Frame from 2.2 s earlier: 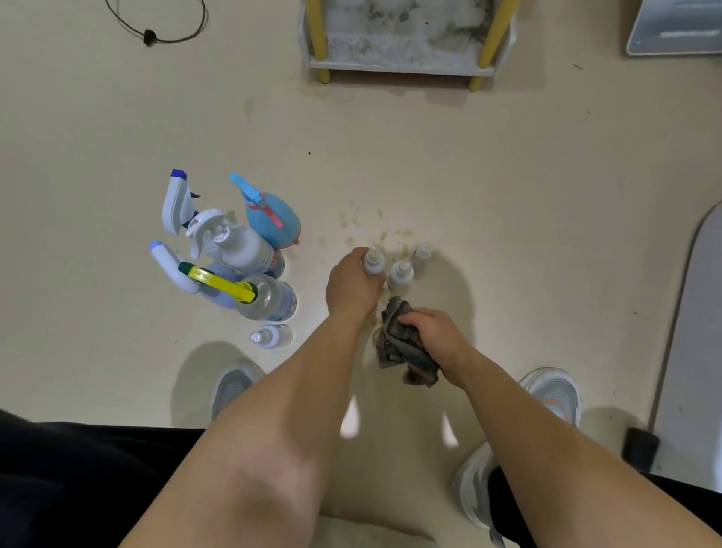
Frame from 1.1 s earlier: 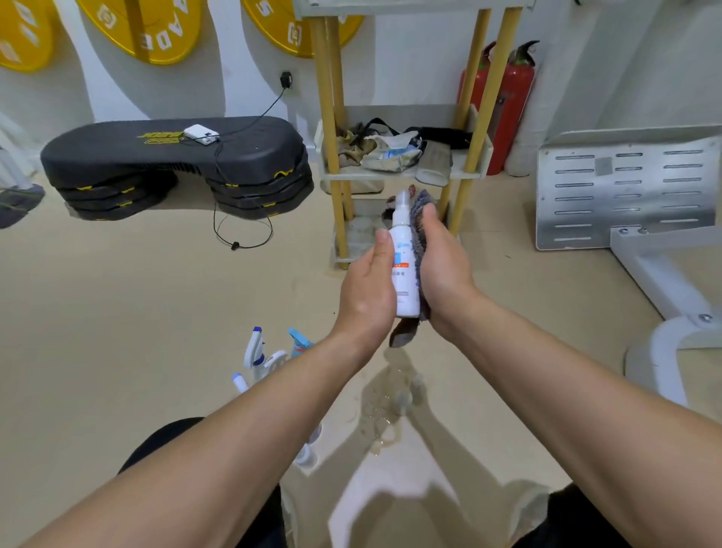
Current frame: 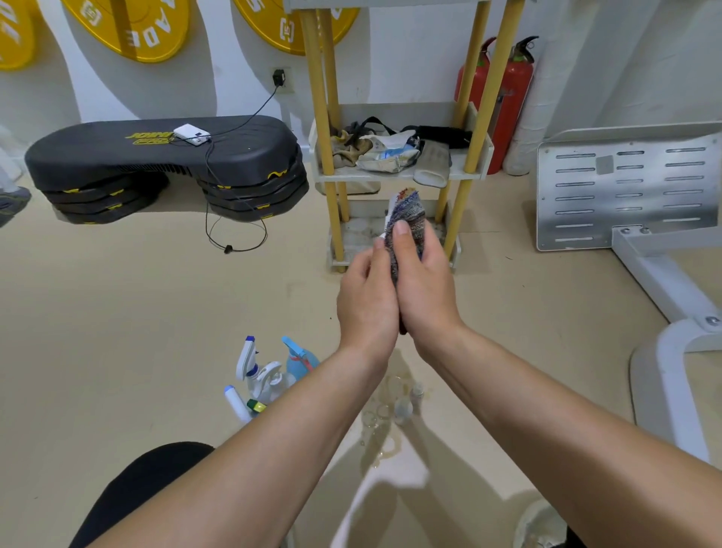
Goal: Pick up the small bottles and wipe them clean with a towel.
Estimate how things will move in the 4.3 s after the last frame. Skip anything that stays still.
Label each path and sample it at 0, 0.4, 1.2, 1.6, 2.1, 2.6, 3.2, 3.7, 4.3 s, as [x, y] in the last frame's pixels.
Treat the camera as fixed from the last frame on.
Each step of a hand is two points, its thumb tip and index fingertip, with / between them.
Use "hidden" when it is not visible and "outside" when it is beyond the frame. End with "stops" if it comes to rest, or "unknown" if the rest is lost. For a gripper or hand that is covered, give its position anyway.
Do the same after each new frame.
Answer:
gray towel: [406, 232] [401, 248] [411, 267] [413, 264] [420, 269] [438, 288] [431, 292] [399, 315] [361, 426]
small white spray bottle: [389, 243] [389, 254] [396, 285] [400, 285] [406, 286] [407, 313] [396, 321] [375, 334] [333, 415]
left hand: [376, 238]/[403, 260] [364, 228]/[398, 252] [402, 258]/[403, 270] [386, 255]/[412, 270] [411, 273]/[424, 268] [414, 295]/[424, 303] [401, 298]/[419, 311] [390, 335]/[378, 311] [329, 404]/[331, 412]
right hand: [398, 221]/[382, 221] [401, 230]/[381, 234] [403, 240]/[384, 248] [407, 237]/[386, 254] [414, 221]/[391, 240] [424, 213]/[391, 258] [411, 231]/[394, 260] [393, 267]/[385, 290] [363, 386]/[353, 409]

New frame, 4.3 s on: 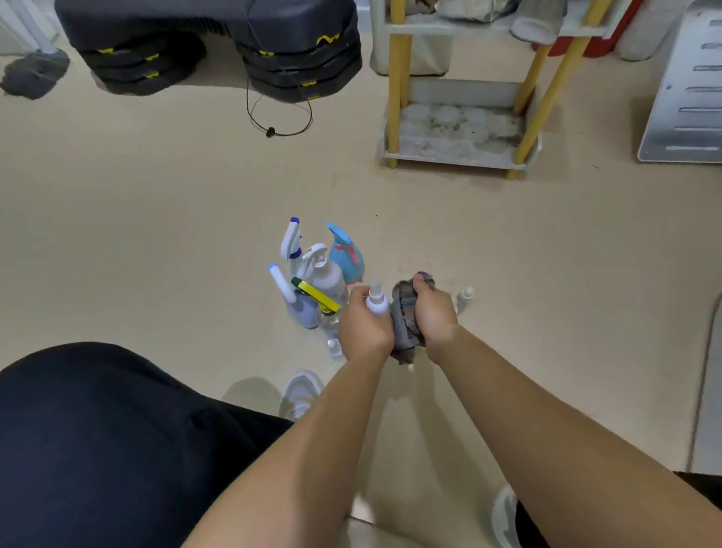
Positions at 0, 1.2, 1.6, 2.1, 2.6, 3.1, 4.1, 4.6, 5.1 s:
gray towel: [406, 316] [384, 281] [463, 272] [448, 298] [472, 238] [542, 109] [528, 81] [533, 87] [520, 83]
small white spray bottle: [378, 303] [360, 293] stops
small white spray bottle: [445, 311] [445, 311] [445, 311] [449, 296] [455, 276] [520, 141] [509, 96] [506, 98] [498, 100]
left hand: [377, 289]/[377, 298] [381, 305]/[371, 306] [429, 319]/[419, 297] [439, 313]/[443, 318] [457, 275]/[460, 270] [541, 100]/[550, 140] [505, 72]/[516, 95] [507, 83]/[510, 93] [508, 91]/[491, 96]
right hand: [413, 278]/[400, 300] [379, 265]/[376, 282] [468, 261]/[465, 279] [446, 301]/[452, 297] [467, 242]/[468, 226] [577, 36]/[517, 85] [565, 10]/[507, 46] [564, 10]/[509, 39] [547, 20]/[494, 60]

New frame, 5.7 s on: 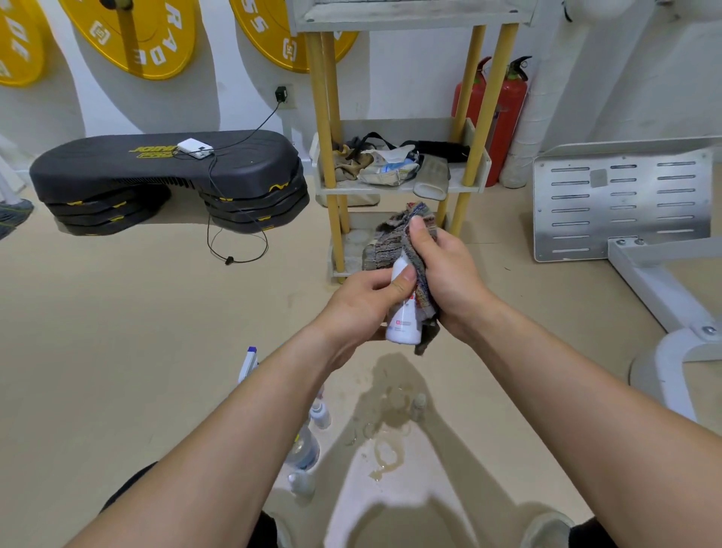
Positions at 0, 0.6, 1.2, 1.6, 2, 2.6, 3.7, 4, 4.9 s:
gray towel: [410, 258] [423, 257] [431, 272] [384, 313] [406, 314] [413, 308] [432, 323] [423, 310] [425, 328]
small white spray bottle: [404, 303] [393, 308] [386, 289] [365, 251] [373, 258] [378, 261] [395, 271] [384, 267] [391, 265]
left hand: [415, 266]/[425, 293] [409, 278]/[411, 298] [391, 266]/[395, 284] [367, 244]/[364, 251] [394, 262]/[377, 255] [394, 267]/[382, 261] [404, 279]/[397, 263] [394, 269]/[395, 264] [395, 261]/[400, 248]
right hand: [411, 218]/[390, 238] [417, 216]/[395, 234] [458, 224]/[429, 236] [396, 260]/[374, 277] [412, 272]/[399, 287] [421, 274]/[410, 281] [427, 274]/[424, 298] [428, 260]/[417, 295] [420, 276]/[405, 288]

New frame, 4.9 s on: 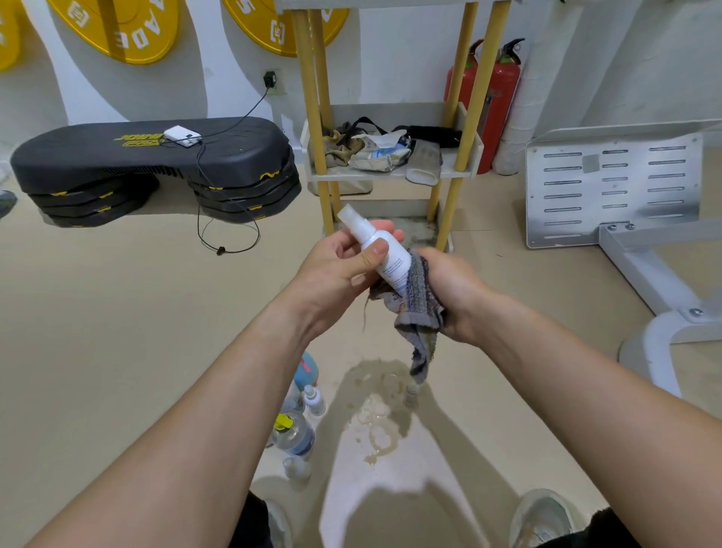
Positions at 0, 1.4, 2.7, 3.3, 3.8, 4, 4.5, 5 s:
gray towel: [416, 311] [382, 335] [351, 393] [403, 367] [453, 405] [449, 409] [448, 375] [417, 289]
small white spray bottle: [381, 249] [345, 286] hidden hidden [324, 380] stops
small clear spray bottle with blue label: [412, 394] [412, 394] [412, 394] [412, 394] [412, 394] [412, 389] [409, 354] [394, 248]
left hand: [385, 243]/[390, 231] [346, 274]/[338, 276] [321, 359]/[329, 366] [358, 372]/[353, 360] [409, 403]/[398, 373] [415, 393]/[411, 373] [416, 360]/[407, 356] [406, 260]/[395, 266]
right hand: [411, 259]/[396, 271] [385, 272]/[369, 307] [350, 369]/[347, 377] [405, 339]/[401, 350] [455, 378]/[452, 390] [452, 384]/[446, 393] [460, 350]/[448, 359] [415, 248]/[397, 241]

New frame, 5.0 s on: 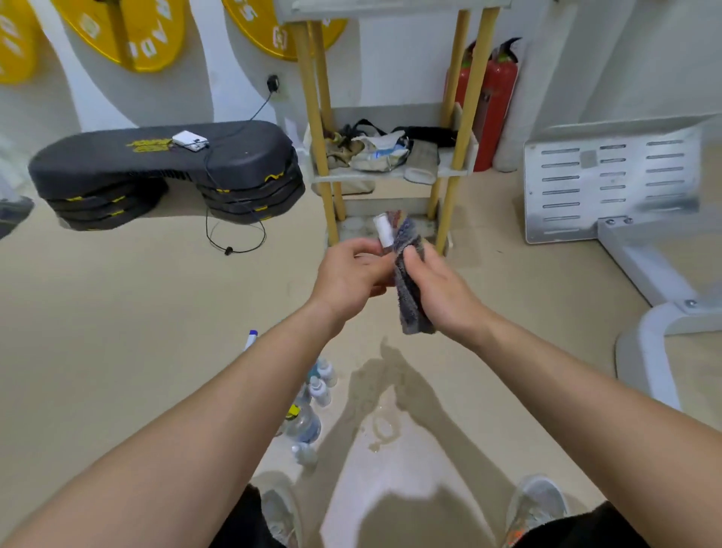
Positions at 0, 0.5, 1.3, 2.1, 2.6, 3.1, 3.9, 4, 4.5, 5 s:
gray towel: [410, 280] [394, 275] [407, 259] [415, 266] [406, 272] [395, 278] [392, 305] [391, 305] [387, 285] [399, 305]
small clear spray bottle with blue label: [388, 243] [390, 226] [415, 214] hidden hidden [361, 254] [367, 258] [366, 256] [364, 252] [368, 247]
left hand: [399, 254]/[390, 260] [393, 255]/[390, 247] [410, 265]/[409, 254] [412, 270]/[415, 275] [405, 274]/[407, 265] [380, 256]/[383, 255] [380, 263]/[381, 258] [379, 260]/[381, 258] [379, 256]/[377, 255] [374, 241]/[377, 239]
right hand: [407, 243]/[391, 237] [396, 215]/[378, 232] [415, 204]/[395, 224] [410, 210]/[394, 222] [411, 216]/[395, 227] [388, 236]/[381, 270] [388, 242]/[381, 278] [389, 241]/[381, 278] [389, 243]/[391, 270] [383, 233]/[373, 280]

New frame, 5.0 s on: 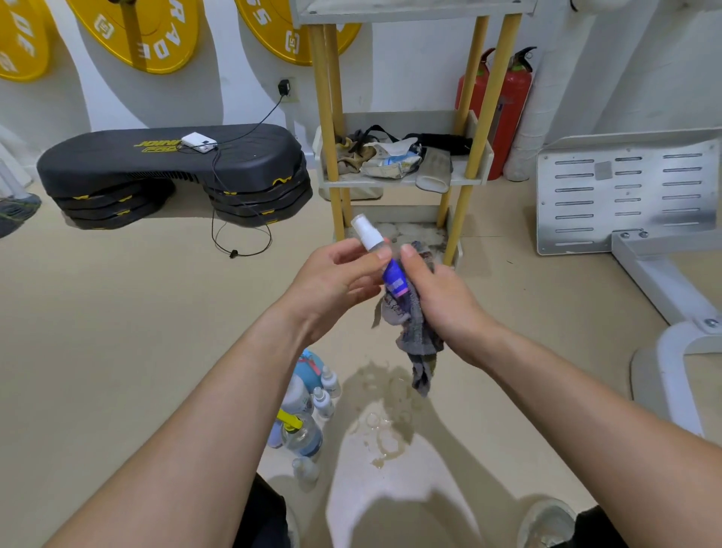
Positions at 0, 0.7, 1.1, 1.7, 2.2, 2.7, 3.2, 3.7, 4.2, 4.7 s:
gray towel: [415, 322] [406, 318] [413, 327] [430, 338] [401, 313] [419, 336] [383, 287] [394, 310] [359, 417] [391, 502]
small clear spray bottle with blue label: [384, 259] [376, 266] [385, 256] [406, 276] [391, 272] [394, 298] [362, 271] [377, 288] [328, 393] [315, 482]
left hand: [390, 253]/[392, 251] [387, 250]/[386, 257] [388, 236]/[394, 239] [403, 266]/[411, 253] [405, 263]/[392, 269] [394, 266]/[399, 274] [379, 263]/[368, 270] [376, 292]/[385, 294] [330, 394]/[322, 397] [319, 481]/[315, 488]
right hand: [400, 244]/[388, 294] [400, 247]/[384, 299] [411, 240]/[375, 285] [419, 245]/[380, 297] [411, 251]/[403, 283] [416, 249]/[380, 304] [373, 305]/[378, 281] [374, 324]/[388, 301] [339, 421]/[345, 405] [374, 473]/[386, 493]

